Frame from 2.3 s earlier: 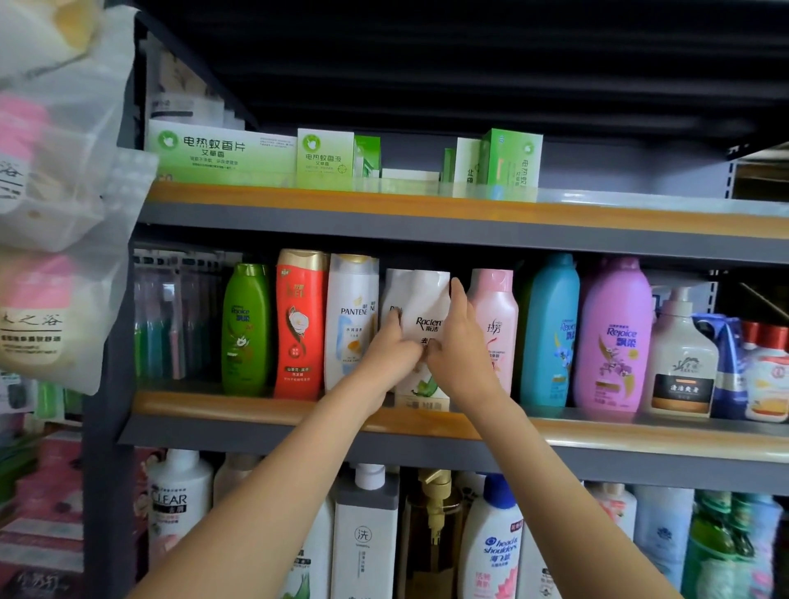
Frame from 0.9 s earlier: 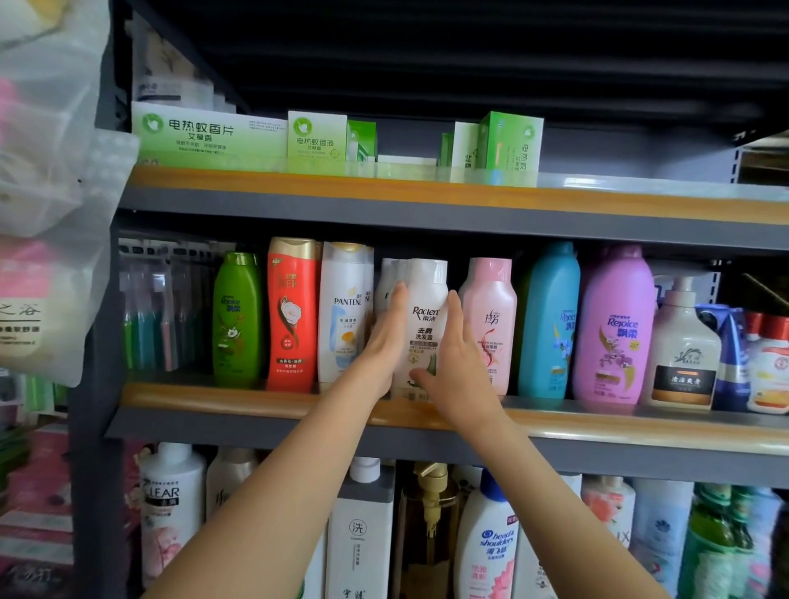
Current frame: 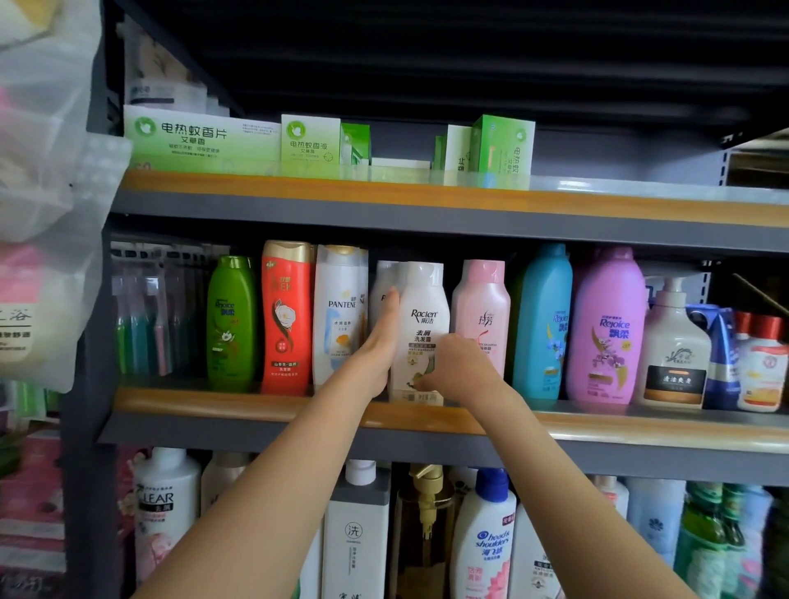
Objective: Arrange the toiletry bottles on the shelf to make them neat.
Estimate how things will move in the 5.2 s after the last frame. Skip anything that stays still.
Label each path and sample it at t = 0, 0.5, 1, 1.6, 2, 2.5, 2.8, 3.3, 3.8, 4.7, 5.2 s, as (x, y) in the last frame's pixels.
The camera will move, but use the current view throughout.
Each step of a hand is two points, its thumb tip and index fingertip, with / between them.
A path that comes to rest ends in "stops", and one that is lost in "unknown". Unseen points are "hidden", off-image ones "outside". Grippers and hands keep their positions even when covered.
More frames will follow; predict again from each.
white Rocien shampoo bottle: (383, 321) (383, 321) (386, 323) (393, 320) (401, 321) stops
left hand: (395, 289)/(416, 315) (386, 316)/(397, 324) (349, 361)/(351, 336) (349, 361)/(352, 337) (349, 362)/(354, 331) (348, 362)/(354, 331) (350, 360)/(356, 319) (350, 376)/(350, 354) (337, 375)/(333, 345) (324, 376)/(322, 370) (327, 372)/(333, 334)
right hand: (413, 381)/(428, 360) (421, 365)/(413, 345) (377, 360)/(360, 304) (382, 358)/(360, 313) unknown

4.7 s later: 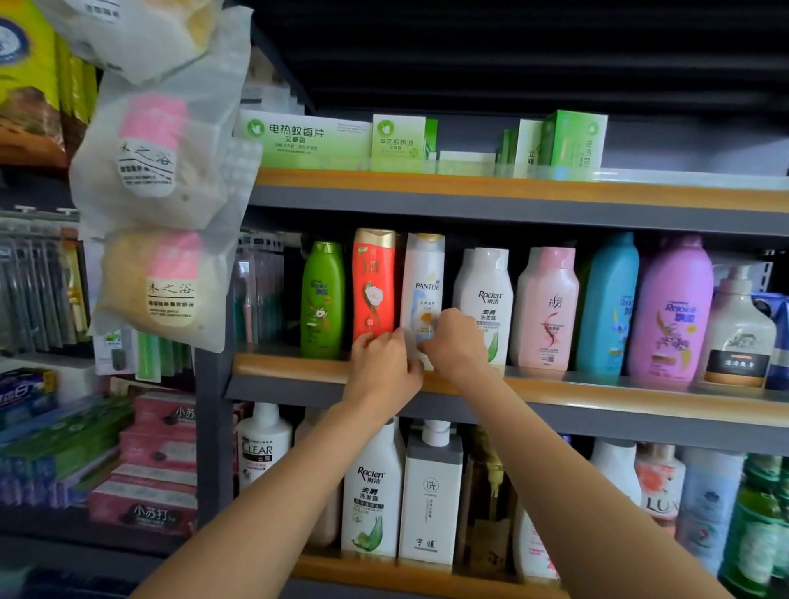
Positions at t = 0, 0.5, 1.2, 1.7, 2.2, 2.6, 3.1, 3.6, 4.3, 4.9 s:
light pink Lafang bottle: (546, 310) (546, 310) (555, 312) (557, 312) (557, 311) (552, 311) (556, 311) (559, 309) (547, 308) (567, 311)
left hand: (409, 349)/(405, 344) (419, 344)/(421, 311) (558, 341)/(547, 336) (549, 330)/(532, 327) (564, 360)/(516, 309) (569, 347)/(517, 309) (570, 346)/(519, 312) (555, 330)/(512, 290) (540, 319)/(505, 308) (545, 320)/(524, 305)
right hand: (427, 342)/(431, 336) (464, 331)/(458, 317) (564, 330)/(568, 335) (559, 333)/(582, 339) (557, 344)/(583, 360) (615, 340)/(576, 333) (599, 332)/(576, 322) (573, 312)/(565, 305) (548, 324)/(550, 311) (559, 323)/(560, 331)

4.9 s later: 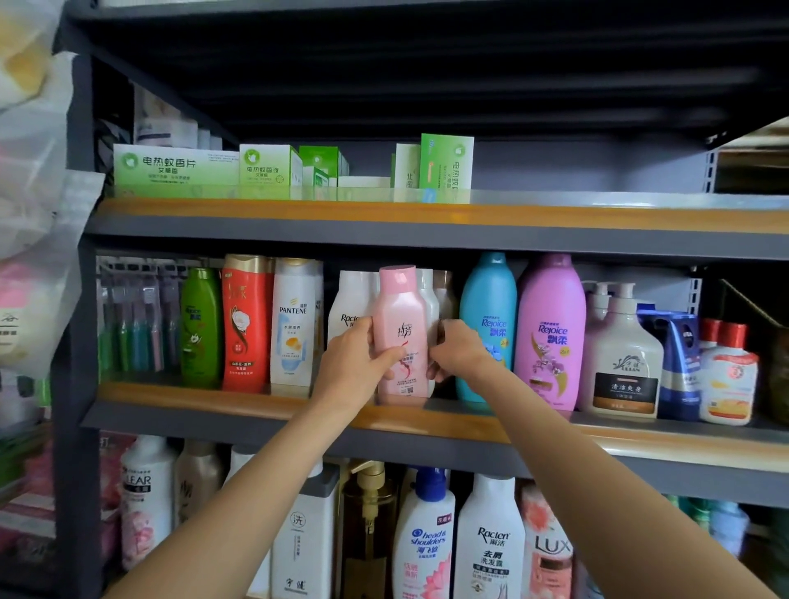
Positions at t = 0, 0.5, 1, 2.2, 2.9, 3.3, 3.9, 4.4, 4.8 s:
light pink Lafang bottle: (401, 335) (404, 335) (408, 336) (420, 333) (436, 333) stops
cream white Lafang bottle: (428, 331) (431, 330) (447, 334) (444, 339) (379, 335) (410, 336) (420, 335) (383, 335) (364, 334)
left hand: (402, 344)/(388, 328) (401, 345)/(394, 328) (406, 344)/(395, 331) (408, 351)/(407, 331) (348, 373)/(342, 361) (348, 373)/(346, 358) (350, 373)/(349, 360) (350, 371)/(346, 362) (323, 342)/(328, 329)
right hand: (438, 346)/(432, 355) (436, 353)/(429, 355) (444, 355)/(456, 366) (448, 366)/(461, 363) (384, 368)/(388, 353) (411, 373)/(417, 362) (416, 369)/(425, 360) (388, 371)/(388, 356) (366, 369)/(371, 354)

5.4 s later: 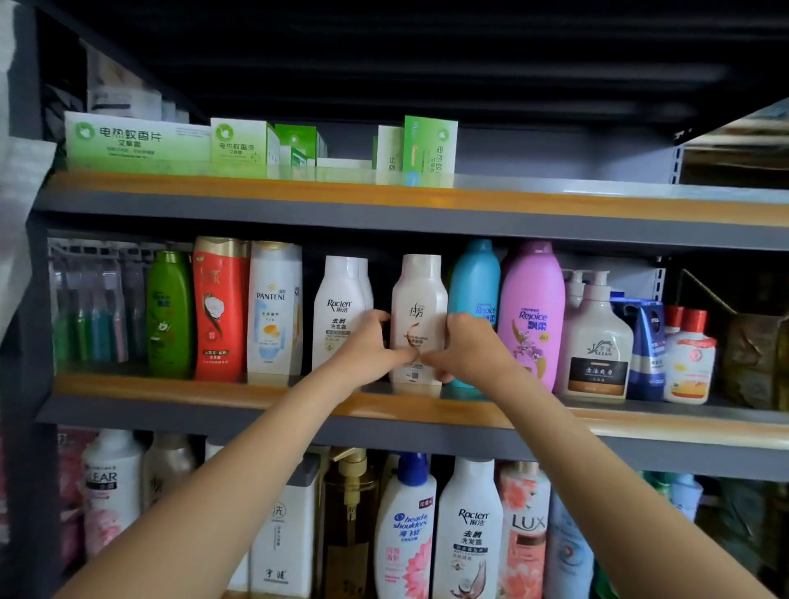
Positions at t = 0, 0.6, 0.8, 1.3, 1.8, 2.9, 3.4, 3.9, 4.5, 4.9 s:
left hand: (421, 351)/(391, 312) (412, 348)/(406, 316) (407, 353)/(401, 324) (407, 352)/(403, 323) (401, 365)/(399, 312) (468, 339)/(457, 308) (478, 354)/(457, 316) (477, 347)/(462, 302) (460, 358)/(452, 327) (465, 358)/(452, 319)
right hand: (425, 354)/(437, 349) (403, 358)/(418, 347) (399, 354)/(418, 343) (403, 353)/(420, 344) (411, 363)/(420, 363) (514, 334)/(556, 323) (528, 363)/(550, 355) (463, 284)/(491, 262) (439, 300)/(490, 283) (477, 317)/(497, 319)

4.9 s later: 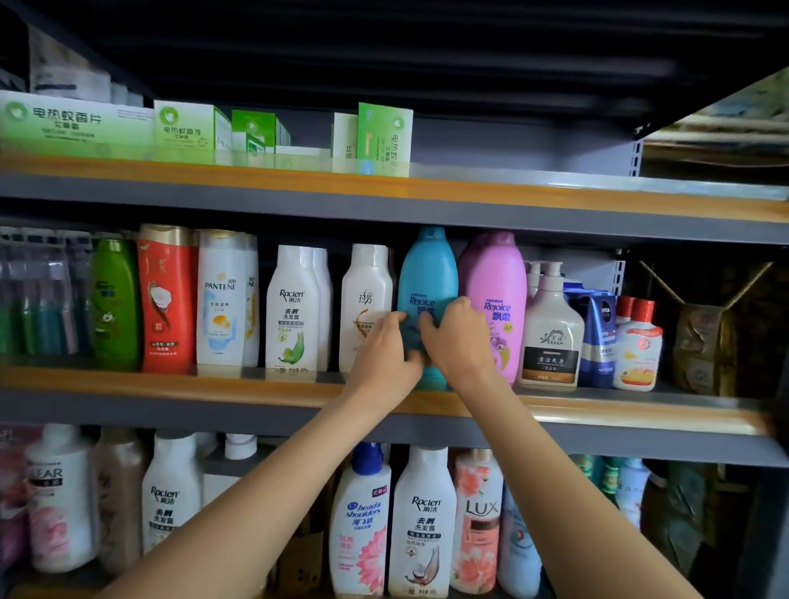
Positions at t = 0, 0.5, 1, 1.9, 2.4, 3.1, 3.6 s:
left hand: (417, 348)/(406, 310) (428, 344)/(407, 323) (434, 350)/(412, 328) (429, 337)/(454, 302) (433, 352)/(449, 320) (427, 359)/(440, 328) (383, 368)/(376, 351)
right hand: (429, 306)/(451, 309) (458, 349)/(464, 353) (463, 350)/(462, 350) (458, 338)/(534, 285) (445, 345)/(514, 313) (454, 342)/(516, 312) (418, 358)/(417, 348)

